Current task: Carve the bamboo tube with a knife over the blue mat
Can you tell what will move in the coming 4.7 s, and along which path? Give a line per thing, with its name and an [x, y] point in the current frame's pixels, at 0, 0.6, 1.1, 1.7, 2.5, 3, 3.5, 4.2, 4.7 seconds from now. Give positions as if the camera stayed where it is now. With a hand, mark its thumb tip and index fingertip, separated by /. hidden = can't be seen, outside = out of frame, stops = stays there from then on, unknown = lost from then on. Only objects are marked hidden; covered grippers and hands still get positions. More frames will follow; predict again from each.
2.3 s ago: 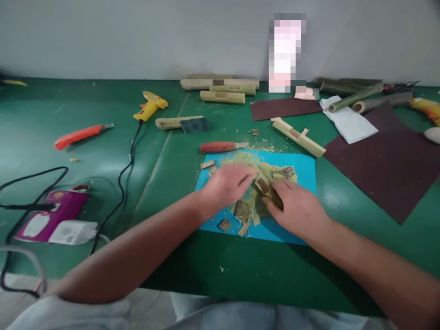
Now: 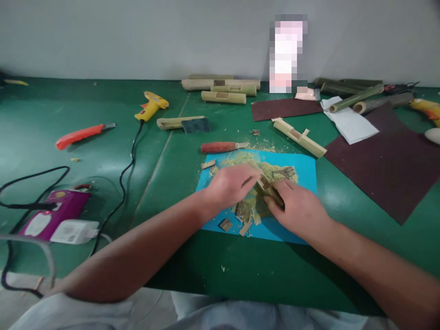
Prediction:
small folded piece of dark sandpaper: [247, 181] [243, 170] [241, 169] [248, 182] [243, 178] [240, 175] [244, 182] [242, 179] [247, 185]

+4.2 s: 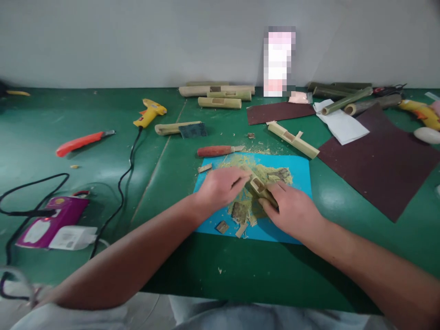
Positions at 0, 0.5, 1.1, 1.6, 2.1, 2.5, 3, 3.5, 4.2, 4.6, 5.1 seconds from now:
small folded piece of dark sandpaper: [237, 182] [242, 187] [233, 173] [233, 174] [233, 172] [237, 182] [243, 190] [239, 185] [233, 173] [238, 182] [233, 173]

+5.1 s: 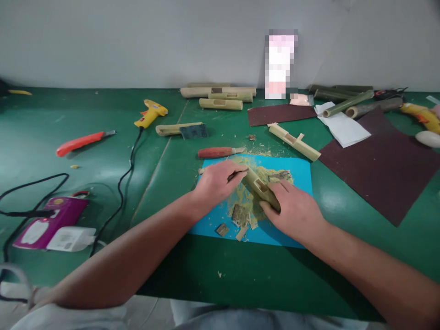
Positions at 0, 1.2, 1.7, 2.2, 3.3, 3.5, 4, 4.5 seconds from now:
small folded piece of dark sandpaper: [234, 175] [225, 165] [225, 167] [229, 169] [233, 173] [236, 176] [234, 175] [237, 181]
left hand: [244, 173]/[247, 171] [240, 163]/[241, 162] [240, 163]/[242, 163] [242, 167]/[242, 166] [242, 170]/[243, 169] [244, 173]/[246, 173] [247, 176]/[250, 177] [247, 179]/[251, 179]

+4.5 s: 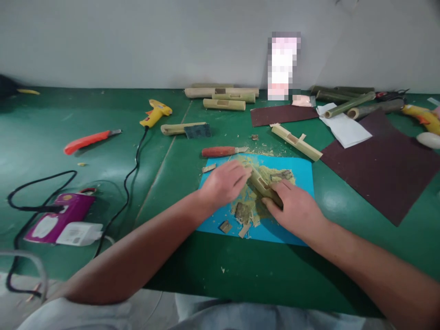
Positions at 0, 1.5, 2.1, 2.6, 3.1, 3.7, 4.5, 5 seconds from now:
left hand: [250, 178]/[253, 178] [256, 185]/[256, 188] [255, 180]/[253, 183] [257, 182]/[254, 186] [258, 184]/[254, 191] unknown

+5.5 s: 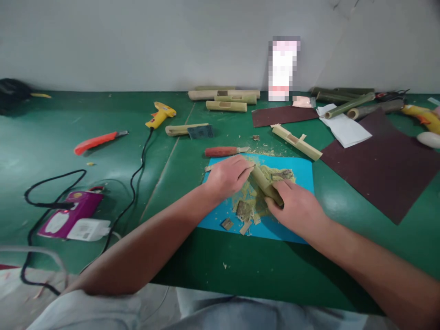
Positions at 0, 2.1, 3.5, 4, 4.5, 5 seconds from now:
left hand: [251, 168]/[253, 168] [257, 177]/[256, 178] [261, 185]/[260, 187] [257, 177]/[258, 174] [267, 186]/[262, 192] [266, 190]/[258, 200]

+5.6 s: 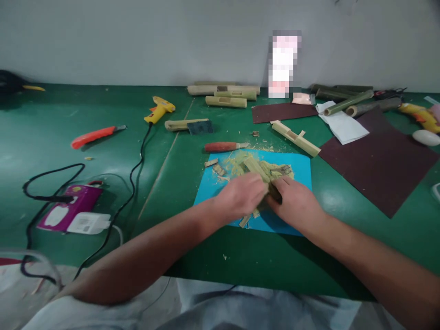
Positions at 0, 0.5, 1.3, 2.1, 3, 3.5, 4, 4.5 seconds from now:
small folded piece of dark sandpaper: hidden [247, 176] [242, 170] [244, 173] [242, 165] [240, 164] [238, 163] [236, 162]
left hand: [263, 183]/[256, 192] [262, 180]/[257, 187] [254, 170]/[250, 177] [259, 178]/[253, 186] [258, 174]/[252, 182] [258, 176]/[252, 183] [257, 179]/[251, 187] [252, 170]/[246, 179]

